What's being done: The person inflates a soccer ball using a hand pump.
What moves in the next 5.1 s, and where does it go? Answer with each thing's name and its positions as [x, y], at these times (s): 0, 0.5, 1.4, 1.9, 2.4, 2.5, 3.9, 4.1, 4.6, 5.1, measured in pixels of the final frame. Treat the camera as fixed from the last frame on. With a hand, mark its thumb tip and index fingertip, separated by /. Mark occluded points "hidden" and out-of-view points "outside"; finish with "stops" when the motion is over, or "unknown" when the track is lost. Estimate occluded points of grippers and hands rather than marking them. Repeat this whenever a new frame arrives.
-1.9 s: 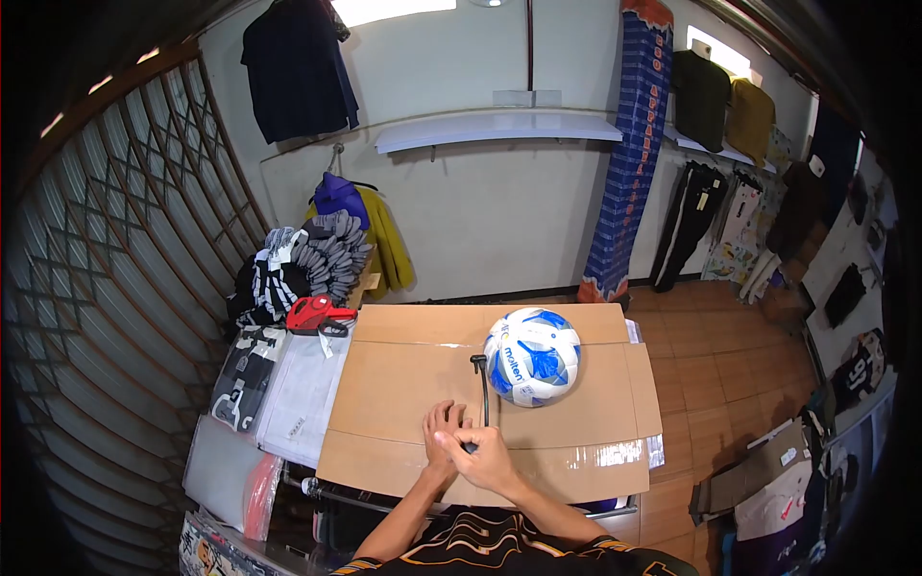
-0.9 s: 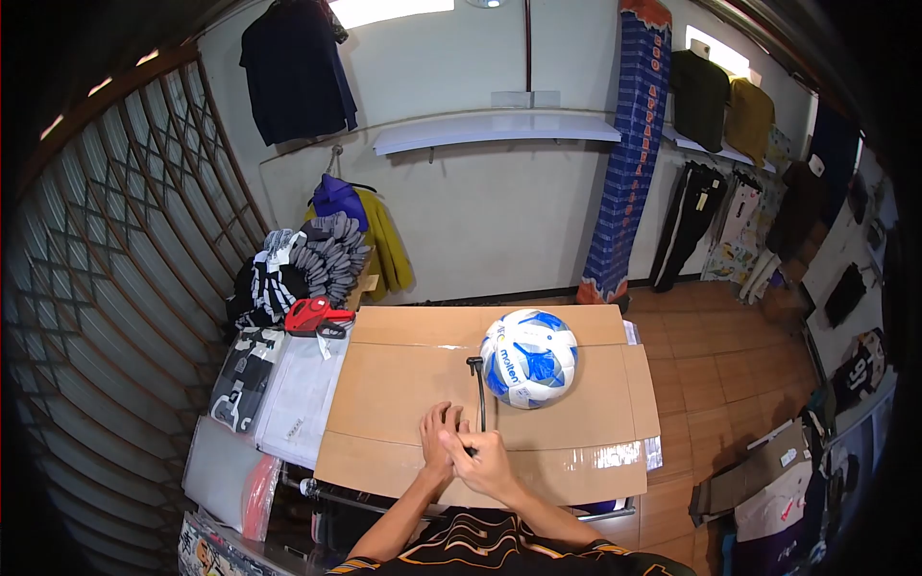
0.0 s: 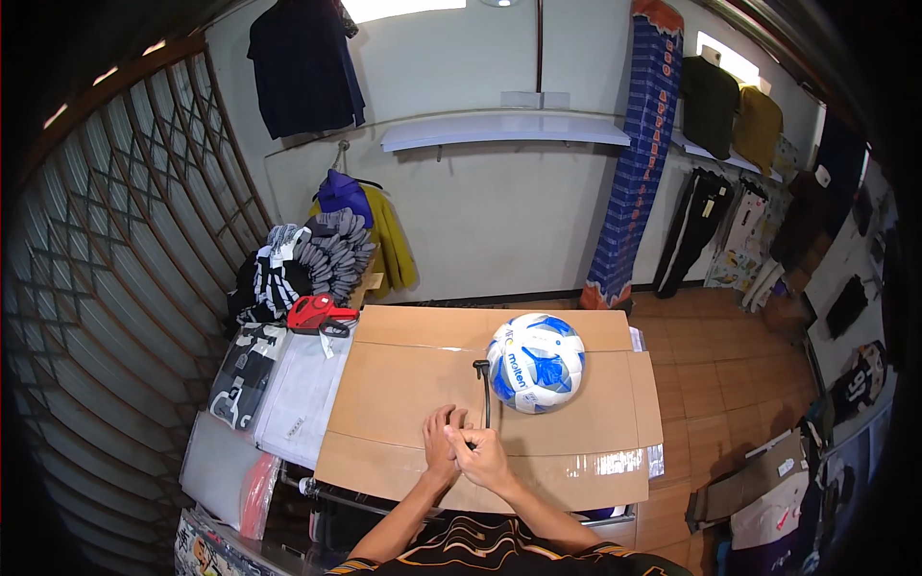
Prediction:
black hand pump with hose: [471, 445] [477, 458] [481, 456] [469, 448] [479, 455] [479, 451] [472, 447] [489, 471] [476, 447] [485, 471]
right hand: [449, 429]/[454, 456] [467, 433]/[465, 465] [475, 429]/[473, 462] [452, 430]/[454, 456] [466, 430]/[466, 459] [466, 427]/[465, 455] [451, 431]/[456, 454] [473, 450]/[475, 481] [460, 429]/[458, 454] [463, 458]/[471, 482]

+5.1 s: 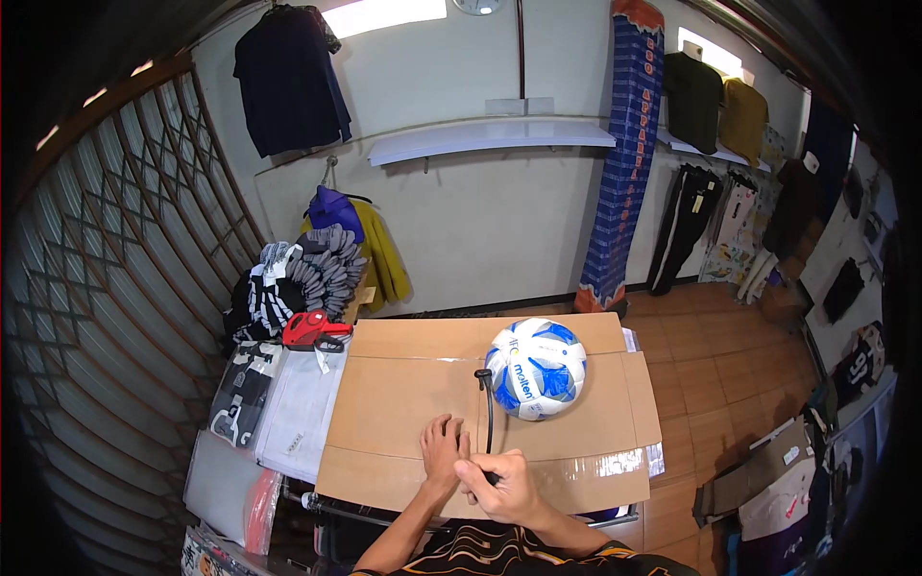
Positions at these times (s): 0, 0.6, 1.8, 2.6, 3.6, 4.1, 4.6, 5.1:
black hand pump with hose: [483, 478] [466, 455] [487, 472] [474, 455] [469, 453] [470, 444] [475, 462] [469, 449]
right hand: [457, 466]/[466, 490] [443, 442]/[455, 462] [454, 469]/[477, 486] [443, 445]/[461, 462] [431, 438]/[448, 458] [440, 425]/[451, 441] [431, 440]/[451, 466] [438, 427]/[450, 445]

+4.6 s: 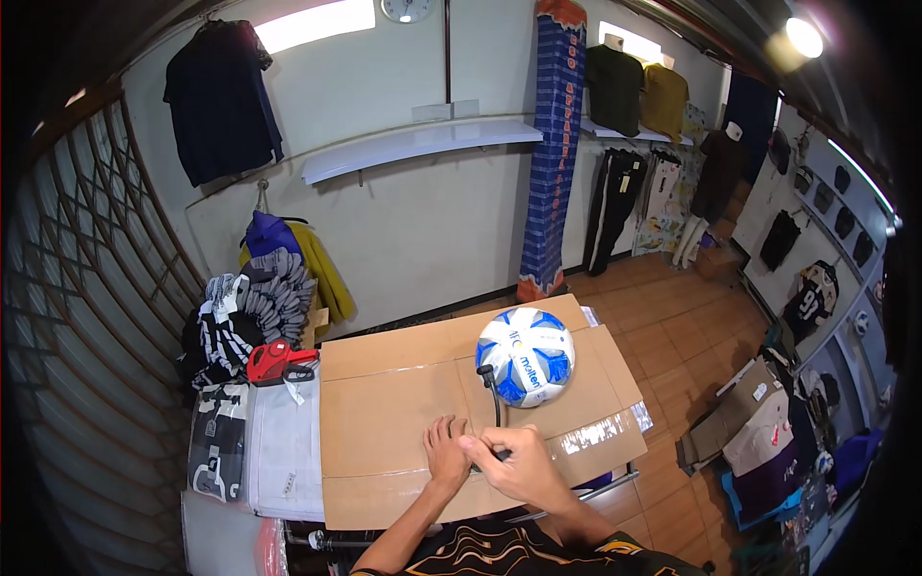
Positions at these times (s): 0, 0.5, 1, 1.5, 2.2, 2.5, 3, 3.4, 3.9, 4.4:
black hand pump with hose: [490, 455] [476, 446] [492, 456] [478, 444] [479, 442] [474, 444] [492, 464] [477, 444] [491, 468] [473, 446]
right hand: [465, 439]/[488, 459] [452, 429]/[465, 444] [469, 440]/[483, 454] [456, 433]/[466, 445] [450, 435]/[468, 449] [452, 433]/[469, 448] [461, 450]/[481, 464] [453, 432]/[470, 448] [461, 459]/[481, 468] [451, 435]/[470, 449]

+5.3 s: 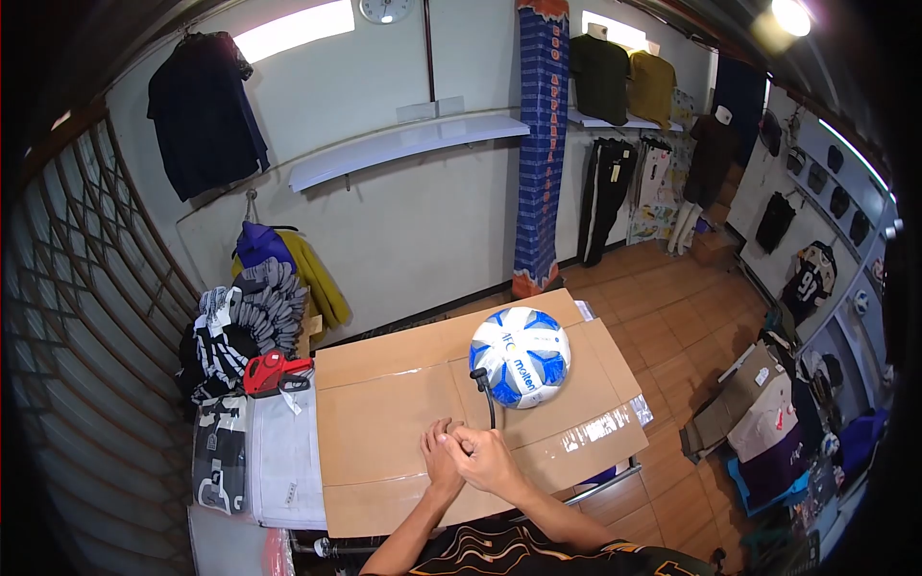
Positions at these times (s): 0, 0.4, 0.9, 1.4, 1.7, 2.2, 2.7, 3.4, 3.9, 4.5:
black hand pump with hose: [468, 446] [469, 448] [474, 450] [472, 450] [493, 465] [477, 453] [489, 463] [473, 453] [474, 453] [476, 460]
right hand: [439, 436]/[457, 449] [442, 440]/[467, 456] [440, 435]/[469, 454] [444, 442]/[468, 459] [457, 455]/[485, 471] [449, 442]/[472, 457] [450, 455]/[476, 468] [446, 447]/[467, 462] [444, 444]/[462, 456] [444, 455]/[462, 463]

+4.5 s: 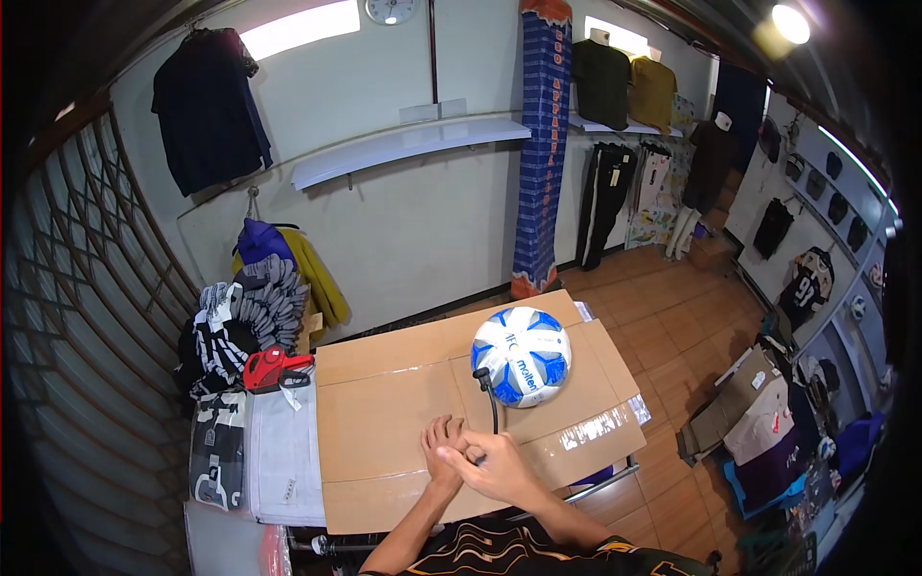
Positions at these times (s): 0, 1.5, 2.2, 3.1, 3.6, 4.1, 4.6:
black hand pump with hose: [477, 456] [479, 450] [501, 477] [483, 466] [481, 449] [481, 454] [486, 455]
right hand: [447, 449]/[465, 458] [453, 439]/[468, 451] [463, 471]/[480, 475] [452, 458]/[467, 464] [451, 436]/[468, 449] [452, 442]/[474, 463] [465, 437]/[490, 458]

